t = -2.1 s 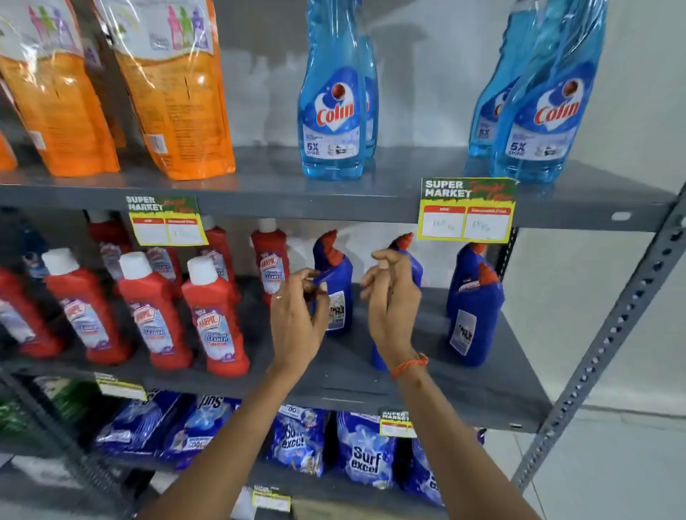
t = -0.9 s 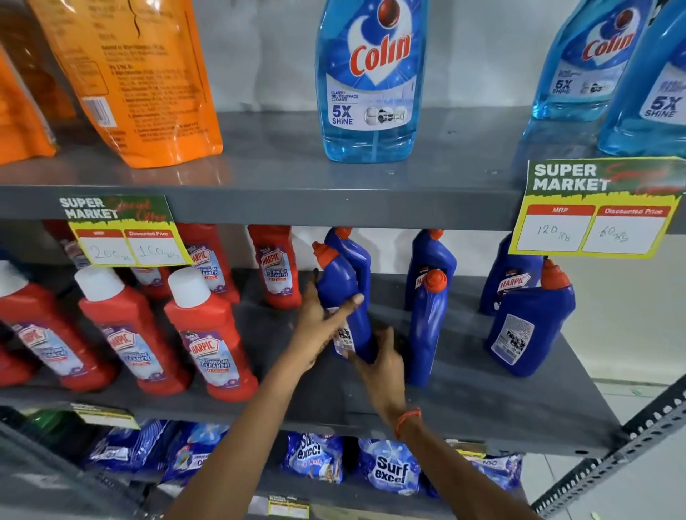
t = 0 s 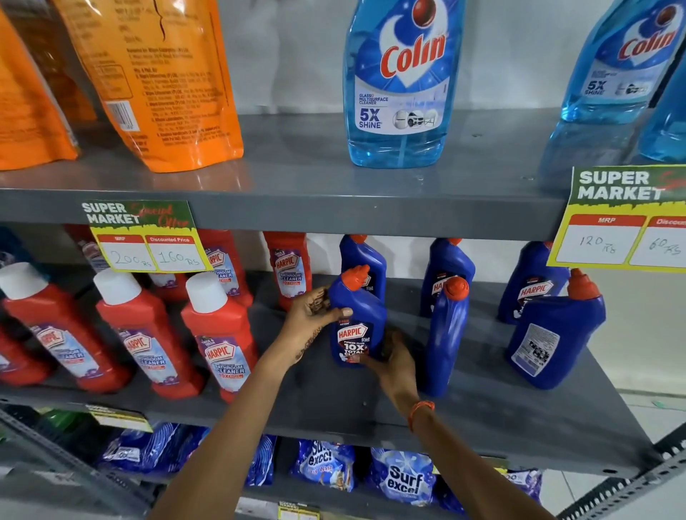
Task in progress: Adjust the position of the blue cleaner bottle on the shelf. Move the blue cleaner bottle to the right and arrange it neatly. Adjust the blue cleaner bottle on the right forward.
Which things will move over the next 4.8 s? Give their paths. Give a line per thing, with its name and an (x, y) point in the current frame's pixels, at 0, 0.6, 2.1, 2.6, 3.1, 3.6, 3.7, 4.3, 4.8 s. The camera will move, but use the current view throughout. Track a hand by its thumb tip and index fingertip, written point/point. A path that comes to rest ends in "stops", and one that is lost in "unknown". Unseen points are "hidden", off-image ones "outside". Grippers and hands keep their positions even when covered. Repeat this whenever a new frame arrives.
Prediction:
blue Harpic bottle with red cap: (446, 336) (446, 336) (474, 321) (461, 339) (448, 349) stops
blue Harpic bottle with red cap: (555, 332) (555, 332) (555, 332) (555, 332) (555, 332) (555, 332) (555, 332) (567, 336) (573, 331)
left hand: (347, 314)/(345, 290) (362, 318)/(324, 277) (511, 307)/(472, 295) (467, 325)/(458, 293) (443, 341)/(436, 303) (560, 342)/(531, 273) (557, 340)/(544, 277) (572, 340)/(547, 303) (600, 322)/(575, 305)
right hand: (355, 358)/(373, 335) (372, 336)/(391, 306) (472, 364)/(489, 334) (456, 384)/(469, 337) (449, 384)/(463, 353) (559, 364)/(582, 339) (559, 361)/(597, 345) (555, 371)/(566, 347) (568, 389)/(588, 350)

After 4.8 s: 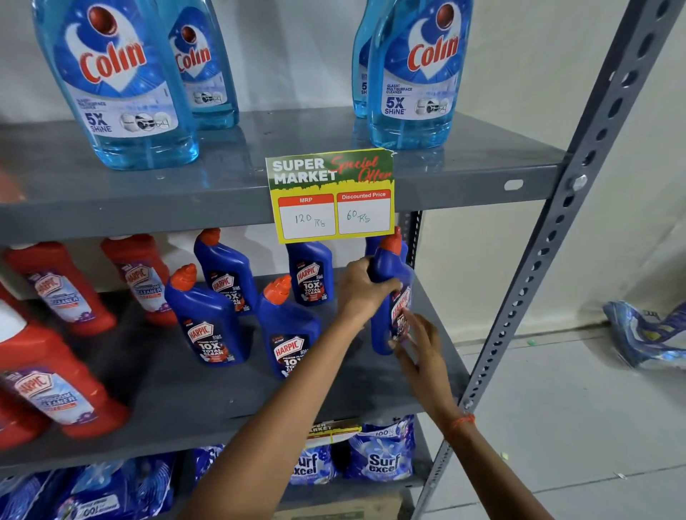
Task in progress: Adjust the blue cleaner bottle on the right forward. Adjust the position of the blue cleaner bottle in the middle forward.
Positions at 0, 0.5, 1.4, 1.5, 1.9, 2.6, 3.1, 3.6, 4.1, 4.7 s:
blue Harpic bottle with red cap: (288, 330) (288, 330) (288, 330) (288, 330) (288, 330) (288, 330) (288, 330) (288, 330) (295, 335) (305, 355)
blue Harpic bottle with red cap: (390, 295) (399, 300) (398, 300) (398, 300) (408, 320) (421, 342) stops
left hand: (403, 284)/(389, 273) (396, 293)/(391, 274) (393, 316)/(389, 307) (392, 316)/(390, 309) (400, 336)/(395, 331) (414, 361)/(406, 346) (418, 359)/(400, 330) (285, 324)/(244, 299) (289, 359)/(282, 343) (300, 379)/(283, 347)
right hand: (395, 345)/(407, 309) (406, 334)/(416, 303) (417, 320)/(410, 304) (417, 320)/(411, 305) (428, 343)/(424, 330) (444, 368)/(439, 350) (448, 362)/(457, 340) (345, 323)/(351, 300) (307, 339)/(311, 331) (319, 358)/(334, 334)

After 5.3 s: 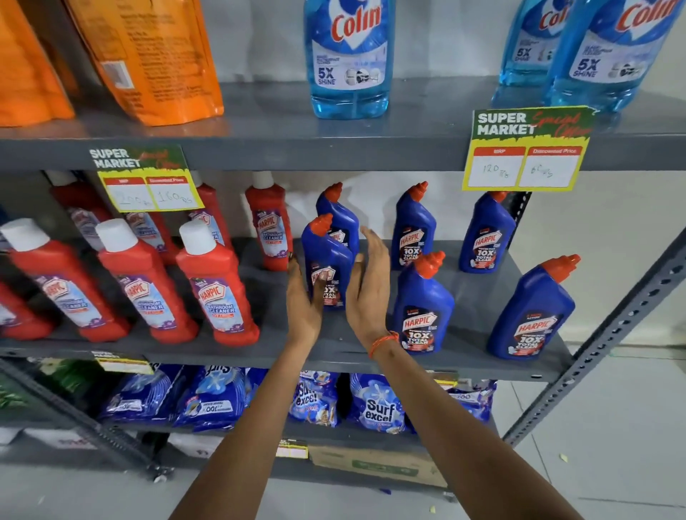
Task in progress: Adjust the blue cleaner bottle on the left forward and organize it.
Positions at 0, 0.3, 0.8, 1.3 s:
blue Harpic bottle with red cap: (327, 266) (326, 265) (322, 286) (318, 302)
left hand: (322, 273)/(301, 252) (315, 269)/(308, 259) (309, 291)/(312, 285) (302, 307)/(307, 304)
right hand: (358, 260)/(365, 233) (336, 271)/(352, 257) (335, 297)/(342, 283) (330, 313)/(338, 300)

